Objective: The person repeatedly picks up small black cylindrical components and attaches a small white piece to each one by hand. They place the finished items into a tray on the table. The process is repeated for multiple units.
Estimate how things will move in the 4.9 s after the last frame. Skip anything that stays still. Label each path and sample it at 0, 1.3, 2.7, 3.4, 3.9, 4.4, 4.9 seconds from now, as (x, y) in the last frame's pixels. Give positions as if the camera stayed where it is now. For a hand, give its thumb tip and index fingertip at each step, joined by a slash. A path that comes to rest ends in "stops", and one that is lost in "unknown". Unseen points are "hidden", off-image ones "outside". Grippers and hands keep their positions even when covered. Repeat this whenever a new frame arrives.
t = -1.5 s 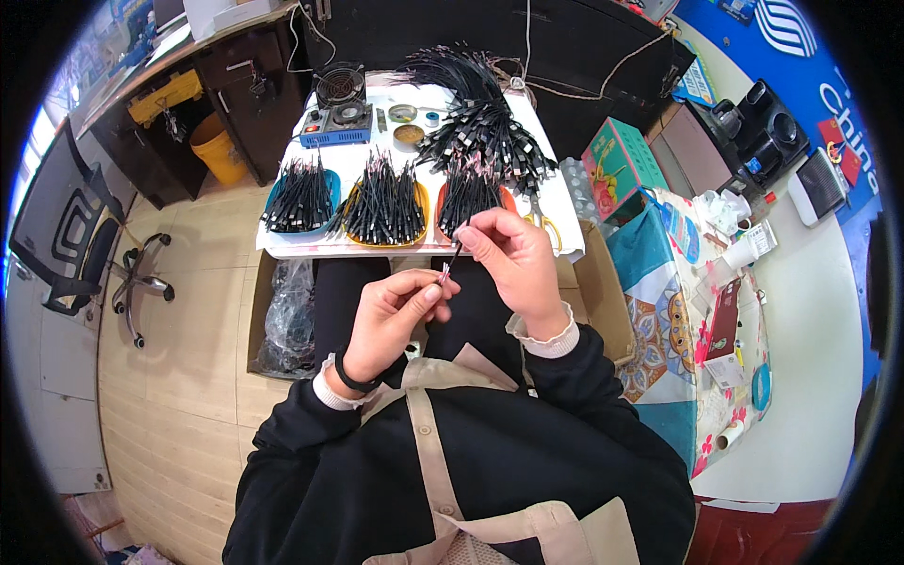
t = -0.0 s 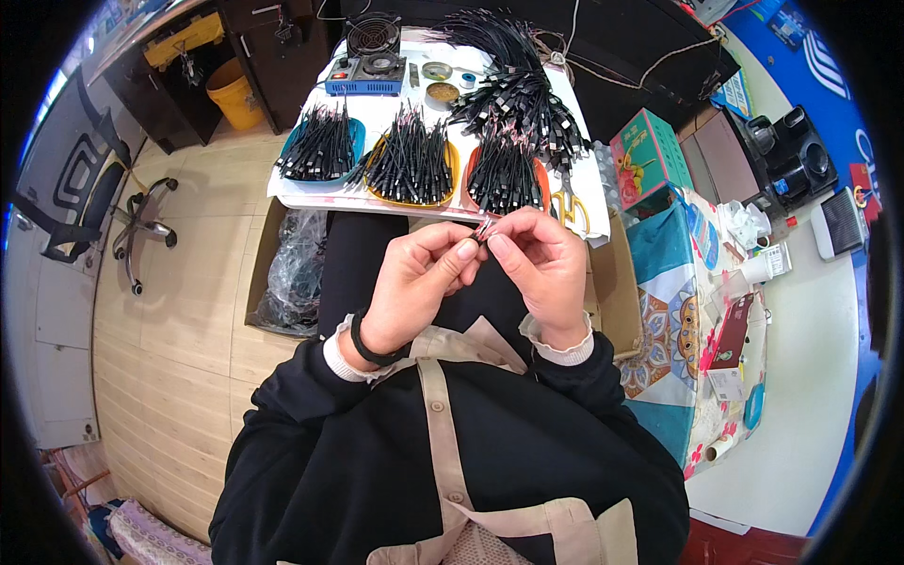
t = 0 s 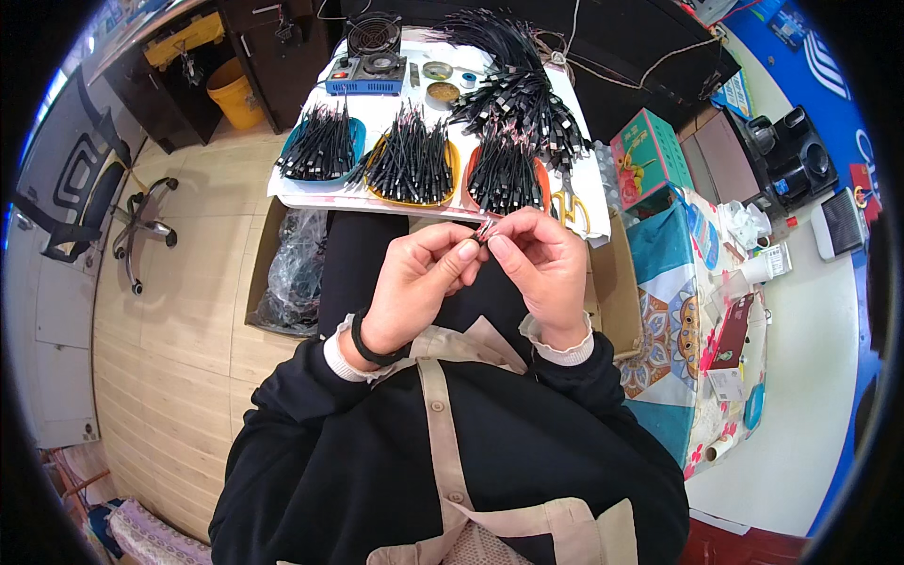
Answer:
black cable bunch with stripped wire ends: (479, 234) (487, 265) (479, 295) (476, 277) (481, 287) (476, 306) (471, 319)
left hand: (472, 244)/(486, 252) (478, 268)/(492, 278) (474, 299)/(480, 314) (467, 288)/(470, 276) (465, 303)/(476, 286) (468, 305)/(475, 307) (460, 320)/(469, 320)
right hand: (495, 242)/(493, 234) (490, 247)/(481, 239) (494, 304)/(495, 282) (498, 290)/(505, 268) (492, 295)/(490, 296) (491, 308)/(497, 298) (490, 325)/(487, 290)

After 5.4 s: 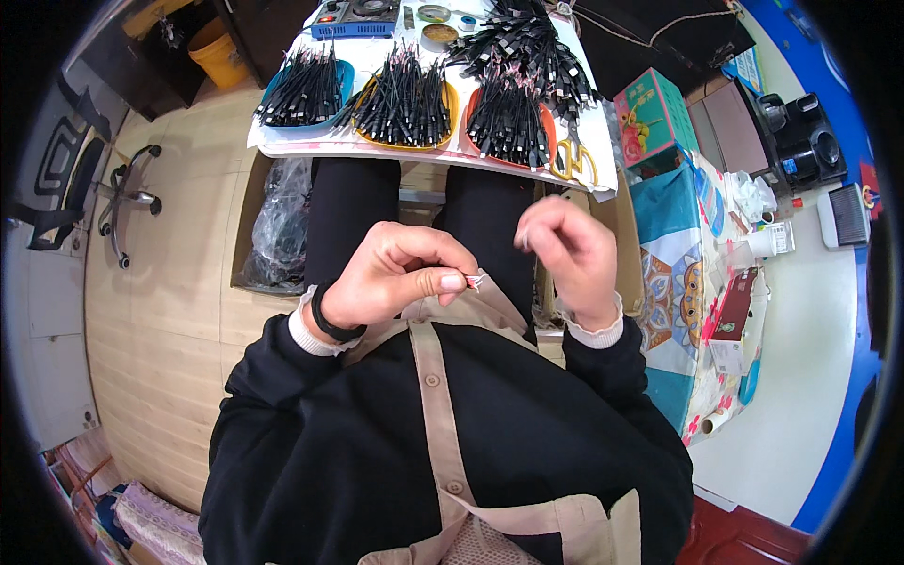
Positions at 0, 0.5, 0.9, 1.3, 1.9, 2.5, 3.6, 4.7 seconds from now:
black cable bunch with stripped wire ends: (472, 281) (478, 287) (479, 269) (479, 271) (486, 261) (463, 170) (441, 94) (443, 42)
left hand: (462, 282)/(473, 279) (469, 285)/(482, 283) (465, 269)/(473, 262) (470, 271)/(475, 265) (473, 256)/(490, 259) (456, 177)/(462, 176) (442, 102)/(448, 88) (438, 43)/(439, 42)
right hand: (521, 238)/(517, 233) (486, 289)/(496, 269) (497, 266)/(495, 262) (494, 276)/(497, 264) (492, 257)/(504, 244) (481, 186)/(487, 155) (493, 94)/(490, 79) (495, 135)/(491, 129)

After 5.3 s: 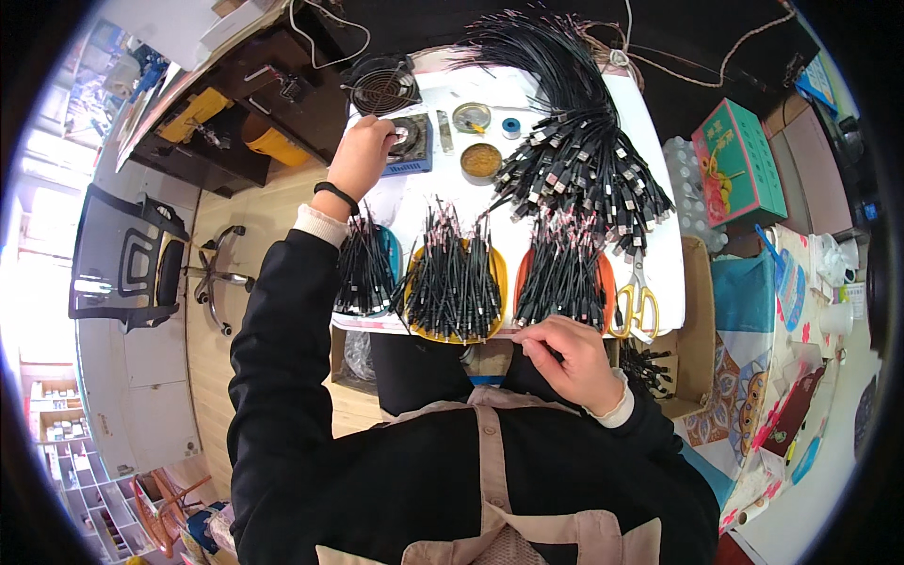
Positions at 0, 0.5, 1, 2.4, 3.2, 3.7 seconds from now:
black cable bunch with stripped wire ends: (397, 136) (390, 137) (378, 138) hidden hidden hidden
left hand: (392, 138)/(392, 134) (383, 137)/(380, 136) (374, 141)/(371, 137) (453, 402)/(463, 396) (429, 388)/(431, 381) (419, 414)/(423, 399)

